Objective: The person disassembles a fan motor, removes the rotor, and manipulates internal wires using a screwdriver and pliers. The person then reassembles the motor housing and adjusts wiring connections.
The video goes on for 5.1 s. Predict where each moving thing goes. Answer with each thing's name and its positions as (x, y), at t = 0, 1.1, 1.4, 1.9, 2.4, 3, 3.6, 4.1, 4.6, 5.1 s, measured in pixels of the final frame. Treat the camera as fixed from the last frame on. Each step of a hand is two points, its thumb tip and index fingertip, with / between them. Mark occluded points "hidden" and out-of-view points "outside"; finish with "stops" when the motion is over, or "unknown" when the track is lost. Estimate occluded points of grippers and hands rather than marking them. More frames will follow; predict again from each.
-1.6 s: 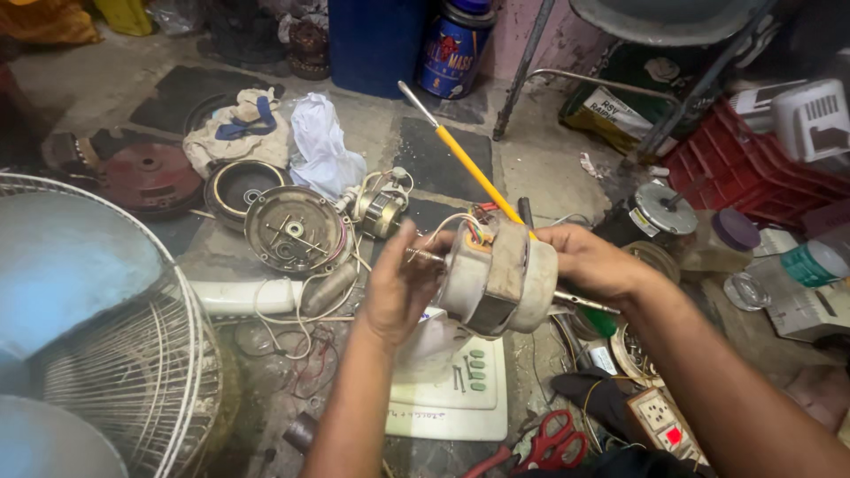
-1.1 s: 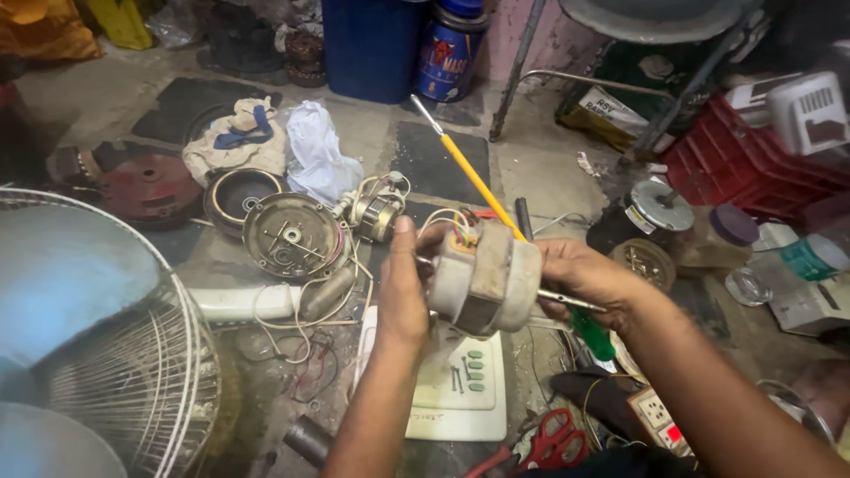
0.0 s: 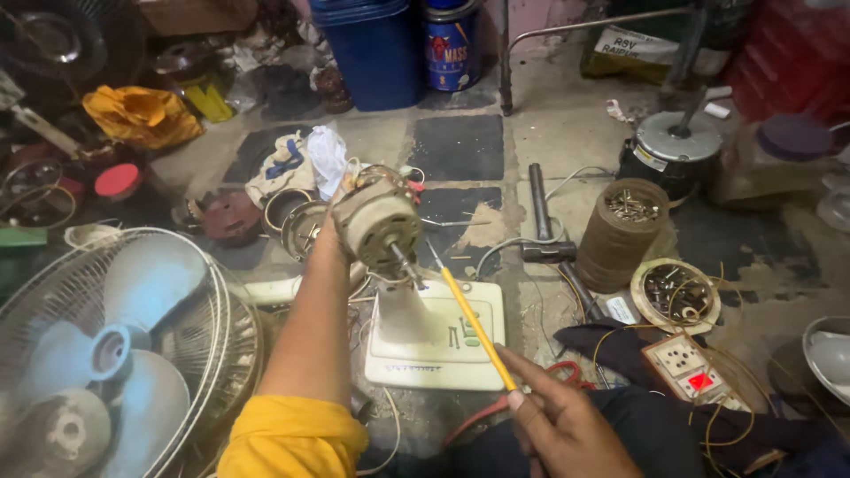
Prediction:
long yellow screwdriver with green handle: (497, 361) (492, 357) (498, 350) (501, 327) (535, 289) (536, 274) (517, 272) (510, 268) (514, 273) (488, 258)
fan motor housing with rotor and shaft: hidden (368, 226) (370, 223) (373, 232) (388, 228) (418, 215) stops
round metal motor end cover: hidden hidden hidden hidden (352, 214) (370, 203) stops
square motor stator with copper windings and wires: hidden (358, 197) (360, 195) (361, 204) (368, 203) (396, 199) stops
right hand: (508, 404)/(495, 349) (515, 396)/(492, 349) (524, 380)/(489, 346) (531, 374)/(505, 322) (550, 317)/(543, 287) (549, 284)/(554, 269) (525, 278)/(532, 273) (519, 274)/(528, 273) (522, 281)/(525, 278) (490, 265)/(498, 261)

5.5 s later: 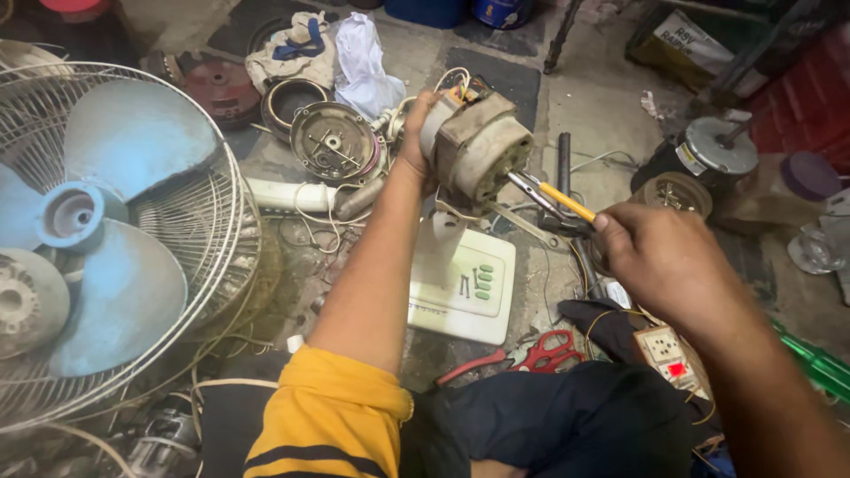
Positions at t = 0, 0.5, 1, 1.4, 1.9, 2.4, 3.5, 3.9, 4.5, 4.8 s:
long yellow screwdriver with green handle: (590, 216) (584, 218) (578, 212) (579, 222) (718, 272) (715, 266) (687, 256) (710, 261) stops
right hand: (602, 221)/(605, 226) (595, 223)/(596, 222) (587, 218)/(586, 211) (576, 222)/(576, 218) (588, 221)/(587, 201) (580, 206)/(582, 198) (584, 200)/(583, 199) (578, 210)/(582, 201) (579, 218)/(580, 202) (577, 207)/(584, 197)

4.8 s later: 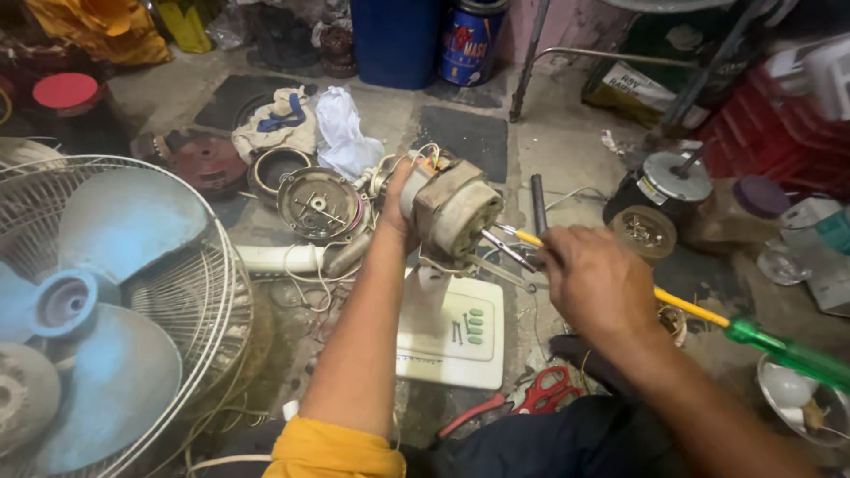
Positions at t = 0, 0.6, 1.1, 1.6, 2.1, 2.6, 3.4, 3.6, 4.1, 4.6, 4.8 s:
long yellow screwdriver with green handle: (661, 295) (661, 331) (658, 335) hidden hidden hidden outside stops
square motor stator with copper windings and wires: (442, 197) (445, 198) (445, 200) (444, 204) (444, 203) (446, 200) (450, 212) (452, 211) (444, 209) stops
long metal motor bolt: hidden hidden hidden hidden hidden hidden hidden hidden (483, 339) (509, 371) (508, 376)
left hand: (410, 154)/(447, 160) (414, 158)/(447, 164) (415, 159)/(447, 164) (408, 161)/(438, 165) (405, 165)/(434, 172) (421, 210)/(439, 190) (446, 207)/(457, 194) (422, 200)/(432, 192) (444, 326)/(452, 320) (480, 356)/(484, 346) (491, 376)/(489, 364)
right hand: (542, 249)/(547, 239) (532, 252)/(535, 244) (538, 263)/(532, 240) (567, 343)/(569, 340) (482, 220)/(471, 226) (503, 202)/(488, 211) (501, 219)/(489, 225) (537, 237)/(535, 248) (495, 355)/(492, 343) (517, 382)/(517, 365) (513, 369)/(516, 373)

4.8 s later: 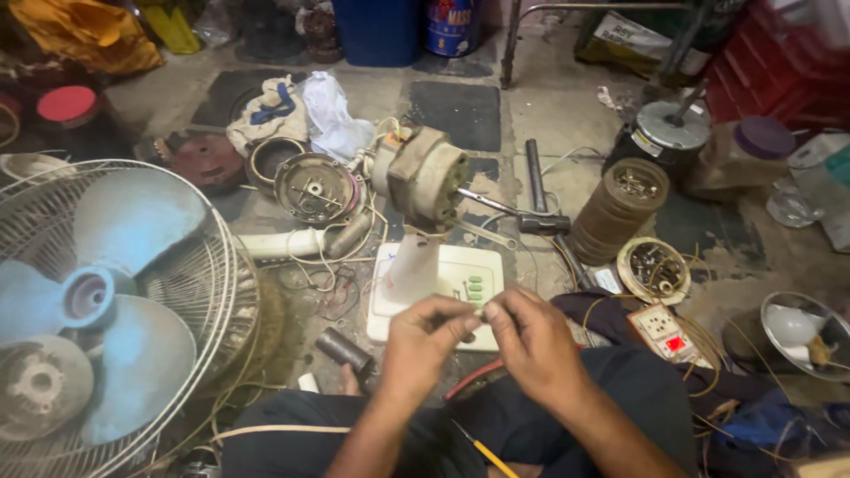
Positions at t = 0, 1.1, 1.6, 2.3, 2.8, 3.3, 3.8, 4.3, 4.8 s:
fan motor housing with rotor and shaft: (433, 179) (433, 179) (433, 179) (431, 183) (448, 178) (434, 163) (437, 162) (449, 161) (453, 165)
round metal motor end cover: (386, 165) (386, 165) (386, 165) (418, 197) (439, 219) (432, 205) (456, 206) (464, 207) (464, 210)
square motor stator with copper windings and wires: (410, 169) (410, 169) (410, 169) (433, 186) (448, 199) (433, 179) (444, 176) (456, 174) (463, 174)
long metal motor bolt: (478, 313) (468, 315) (466, 285) (455, 278) (455, 278) (455, 278) (455, 278) hidden hidden
left hand: (472, 321)/(471, 311) (464, 336)/(457, 322) (440, 320)/(427, 294) (473, 175)/(420, 147) (456, 130)/(409, 156) (434, 225)/(378, 191) (412, 226)/(410, 200) (427, 196)/(437, 166) (435, 188)/(464, 146)
right hand: (488, 310)/(493, 314) (477, 321)/(469, 312) (472, 294)/(472, 282) (477, 310)/(475, 298) (477, 254)/(510, 196) (458, 229)/(480, 170) (485, 212)/(494, 173) (425, 237)/(502, 165) (437, 241)/(500, 171)

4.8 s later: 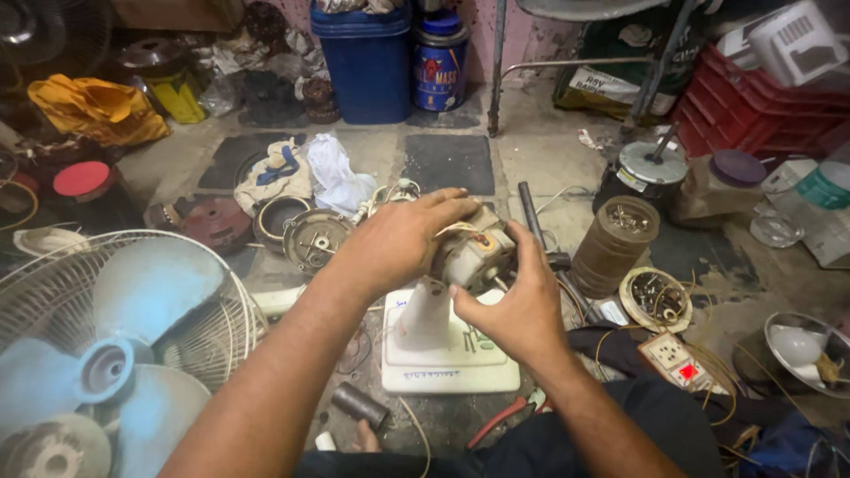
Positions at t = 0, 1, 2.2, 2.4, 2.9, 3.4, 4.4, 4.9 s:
fan motor housing with rotor and shaft: (465, 219) (472, 221) (476, 221) (473, 218) (472, 224) (472, 224) (445, 215) (445, 215)
round metal motor end cover: (478, 259) (482, 264) (483, 265) (483, 265) (479, 273) (489, 281) (585, 348) (559, 349)
square motor stator with copper windings and wires: (475, 227) (479, 228) (484, 226) (482, 224) (479, 228) (478, 230) (459, 236) (459, 236)
left hand: (451, 242)/(475, 202) (445, 246)/(472, 203) (455, 254)/(474, 231) (459, 241)/(472, 230) (468, 237)/(458, 229) (470, 234)/(459, 224) (466, 290)/(462, 269) (535, 399)/(544, 340)
right hand: (457, 291)/(510, 222) (457, 292)/(509, 226) (457, 297)/(513, 223) (455, 300)/(512, 228) (452, 304)/(510, 228) (464, 312)/(522, 237) (631, 336)/(572, 325) (614, 335)/(554, 317)

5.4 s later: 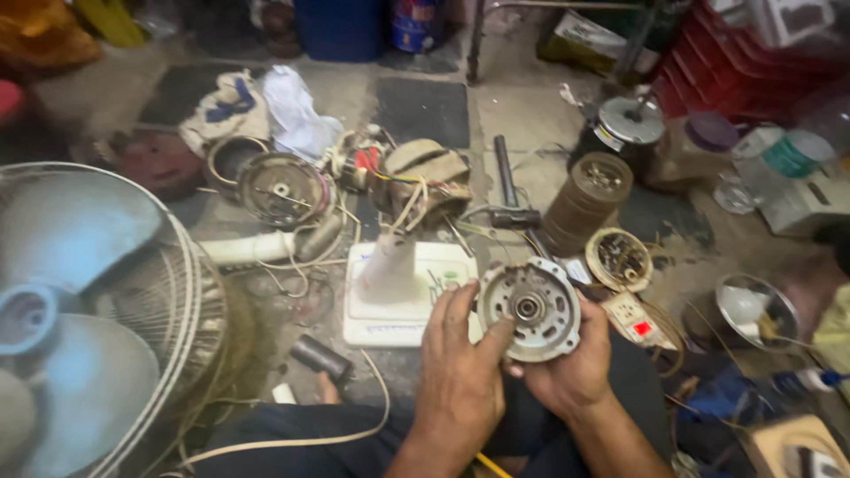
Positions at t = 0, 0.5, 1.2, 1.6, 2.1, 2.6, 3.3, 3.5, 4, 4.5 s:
fan motor housing with rotor and shaft: (417, 161) (417, 161) (417, 161) (422, 160) (430, 180) (429, 178) stops
round metal motor end cover: (527, 309) (492, 302) (484, 321) stops
square motor stator with copper windings and wires: (428, 185) (428, 185) (428, 185) (436, 191) (449, 210) (460, 228) (460, 260) (458, 272) (409, 308) (352, 306)
left hand: (506, 360)/(509, 316) (415, 251)/(389, 221) (415, 247)/(384, 204) (438, 257)/(397, 209) (441, 274)/(403, 232) (444, 283)/(406, 228) (447, 284)/(411, 245) (443, 289)/(409, 247) (371, 296)/(410, 276) (345, 294)/(383, 280)
right hand: (577, 292)/(522, 276) (499, 285)/(505, 277) (525, 206)/(526, 183) (467, 173)/(449, 161) (473, 200)/(470, 185) (488, 222)/(477, 207) (486, 268)/(481, 232) (483, 278)/(478, 245) (505, 307)/(488, 277) (473, 303)/(472, 278)

